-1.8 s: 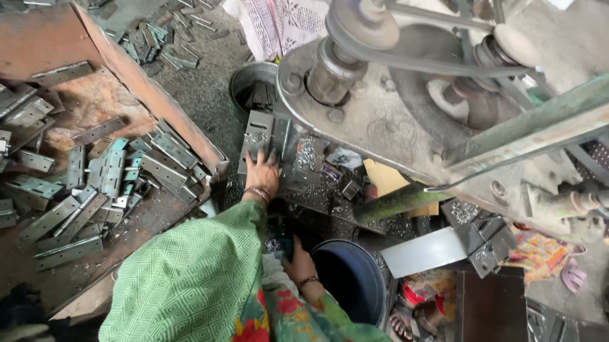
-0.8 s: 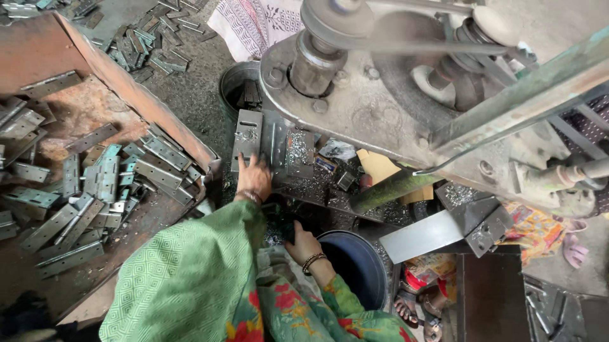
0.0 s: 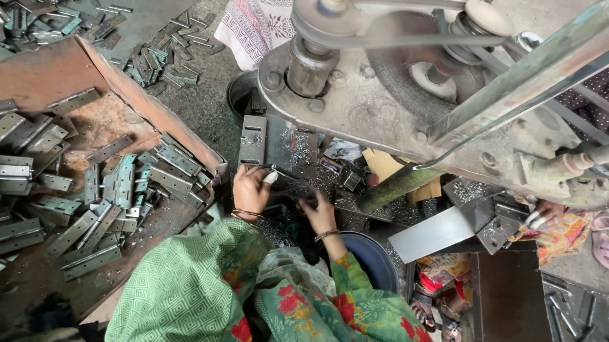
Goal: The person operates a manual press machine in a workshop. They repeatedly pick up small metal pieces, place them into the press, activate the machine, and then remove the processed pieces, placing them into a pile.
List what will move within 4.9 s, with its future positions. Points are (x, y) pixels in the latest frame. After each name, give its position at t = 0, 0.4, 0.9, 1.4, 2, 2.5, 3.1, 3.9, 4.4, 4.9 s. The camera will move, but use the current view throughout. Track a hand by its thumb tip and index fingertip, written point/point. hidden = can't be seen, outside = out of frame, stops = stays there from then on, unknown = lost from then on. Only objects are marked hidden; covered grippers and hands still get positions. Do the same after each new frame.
green-wrapped machine lever: (303, 234) (303, 234) (287, 223) (291, 235) (294, 235) (288, 239) (288, 240) (288, 242) (292, 234) (294, 231)
steel hinge: (284, 178) (290, 168) (278, 157) (277, 157) (280, 150) (278, 140) (279, 133) (281, 126) (280, 132) (280, 132)
steel hinge: (98, 228) (98, 228) (98, 228) (98, 228) (98, 228) (98, 228) (98, 228) (98, 228) (98, 228) (98, 215)
left hand: (267, 183)/(267, 172) (258, 169)/(255, 150) (276, 184)/(270, 176) (274, 179)/(268, 172) (276, 180)/(271, 173) (276, 169)/(272, 159) (276, 159)/(271, 151) (277, 161)/(271, 153) (144, 225)/(135, 218) (108, 229)/(106, 220)
right hand: (301, 203)/(310, 191) (304, 182)/(308, 176) (290, 239)/(300, 213) (293, 250)/(302, 224) (295, 249)/(304, 223) (288, 254)/(301, 229) (288, 255)/(300, 231) (287, 249)/(301, 226) (300, 244)/(308, 224) (299, 244)/(310, 223)

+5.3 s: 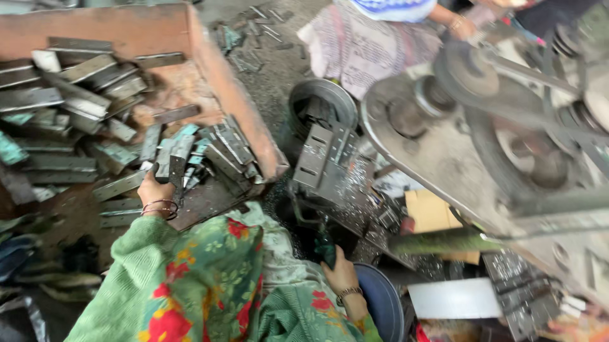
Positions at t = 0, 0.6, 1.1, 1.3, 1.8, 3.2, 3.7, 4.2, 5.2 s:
steel hinge: (162, 171) (332, 180) (338, 172) (340, 170) (335, 172) (334, 168) (337, 166) (339, 159) (342, 149)
left hand: (172, 177)/(158, 162) (324, 217)/(336, 194) (324, 201)/(340, 188) (324, 198)/(340, 186) (325, 195)/(319, 188) (329, 197)/(324, 193) (332, 193)/(328, 189) (331, 184)/(322, 178) (330, 171)/(328, 163)
right hand: (322, 262)/(335, 244) (324, 262)/(340, 242) (323, 264)/(340, 245) (320, 269)/(336, 248) (322, 262)/(337, 243) (320, 261)/(336, 240) (308, 263)/(327, 247) (317, 264)/(333, 243) (314, 269)/(331, 248)

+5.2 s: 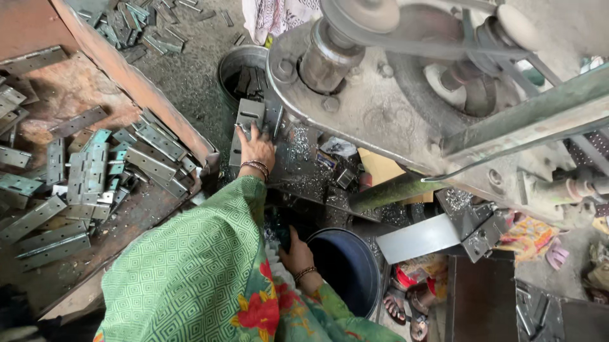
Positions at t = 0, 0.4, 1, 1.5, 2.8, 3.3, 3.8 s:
steel hinge: (276, 124) (276, 125) (273, 127) (273, 163) (279, 158) (274, 152) (270, 145)
left hand: (271, 150)/(268, 142) (271, 148)/(266, 142) (268, 150)/(264, 141) (262, 197)/(260, 186) (273, 184)/(268, 167) (271, 179)/(262, 172) (271, 167)/(260, 164)
right hand: (280, 251)/(293, 226) (284, 247)/(296, 222) (281, 253)/(293, 227) (285, 241)/(296, 218) (284, 187)/(280, 172) (279, 251)/(293, 225) (281, 243)/(293, 219)

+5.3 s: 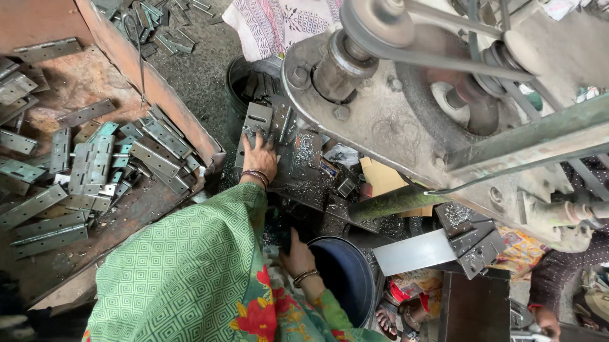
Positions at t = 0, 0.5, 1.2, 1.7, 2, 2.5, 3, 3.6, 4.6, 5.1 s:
green-wrapped machine lever: (283, 238) (287, 238) (289, 229) (285, 230) (282, 228) (286, 225) (288, 226) (279, 237) stops
steel hinge: (50, 240) (50, 240) (34, 240) (61, 227) (146, 167) (286, 166) (288, 157) (283, 154) (280, 144) (281, 146)
left hand: (276, 156)/(271, 147) (252, 153)/(243, 141) (66, 233)/(63, 211) (66, 233)/(75, 213) (136, 180)/(138, 148) (268, 160)/(266, 136) (278, 186)/(267, 173) (278, 179)/(267, 170) (277, 171)/(271, 166) (273, 174)/(265, 171)
right hand: (279, 251)/(293, 227) (283, 248)/(298, 225) (288, 243)/(298, 222) (284, 244)/(296, 222) (281, 243)/(295, 220) (284, 241)/(298, 216) (284, 242)/(300, 217) (278, 252)/(292, 226) stops

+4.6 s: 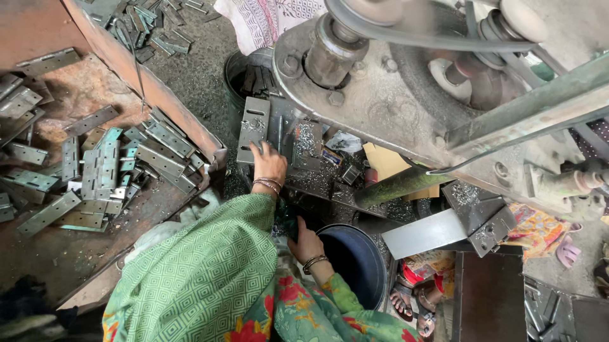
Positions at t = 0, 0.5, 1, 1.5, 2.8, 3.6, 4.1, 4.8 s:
green-wrapped machine lever: (289, 227) (290, 231) (286, 229) (288, 236) (291, 222) (301, 233) (288, 225) (285, 230)
steel hinge: (280, 138) (280, 140) (282, 123) (284, 119) (282, 159) (283, 163) (279, 148) (279, 144)
left hand: (280, 166)/(274, 161) (277, 169)/(269, 166) (276, 154)/(271, 142) (279, 144)/(273, 137) (271, 182)/(274, 167) (266, 171)/(260, 145) (277, 174)/(270, 164) (274, 170)/(268, 162)
right hand: (288, 240)/(301, 217) (288, 242)/(299, 218) (281, 245)/(296, 221) (284, 247)/(297, 223) (288, 234)/(300, 211) (300, 186)/(303, 172) (289, 245)/(299, 212) (284, 243)/(297, 216)

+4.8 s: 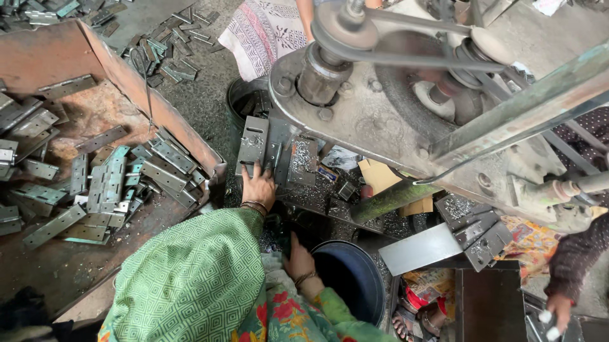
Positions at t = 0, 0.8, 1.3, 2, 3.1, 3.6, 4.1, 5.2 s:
steel hinge: (278, 160) (276, 155) (276, 153) (275, 149) (279, 146) (283, 133) (280, 139) (280, 139)
left hand: (272, 183)/(267, 177) (274, 177)/(266, 173) (272, 181)/(266, 172) (274, 176)/(269, 168) (274, 177)/(274, 166) (277, 159)/(273, 153) (212, 164)/(207, 157) (127, 201)/(106, 178)

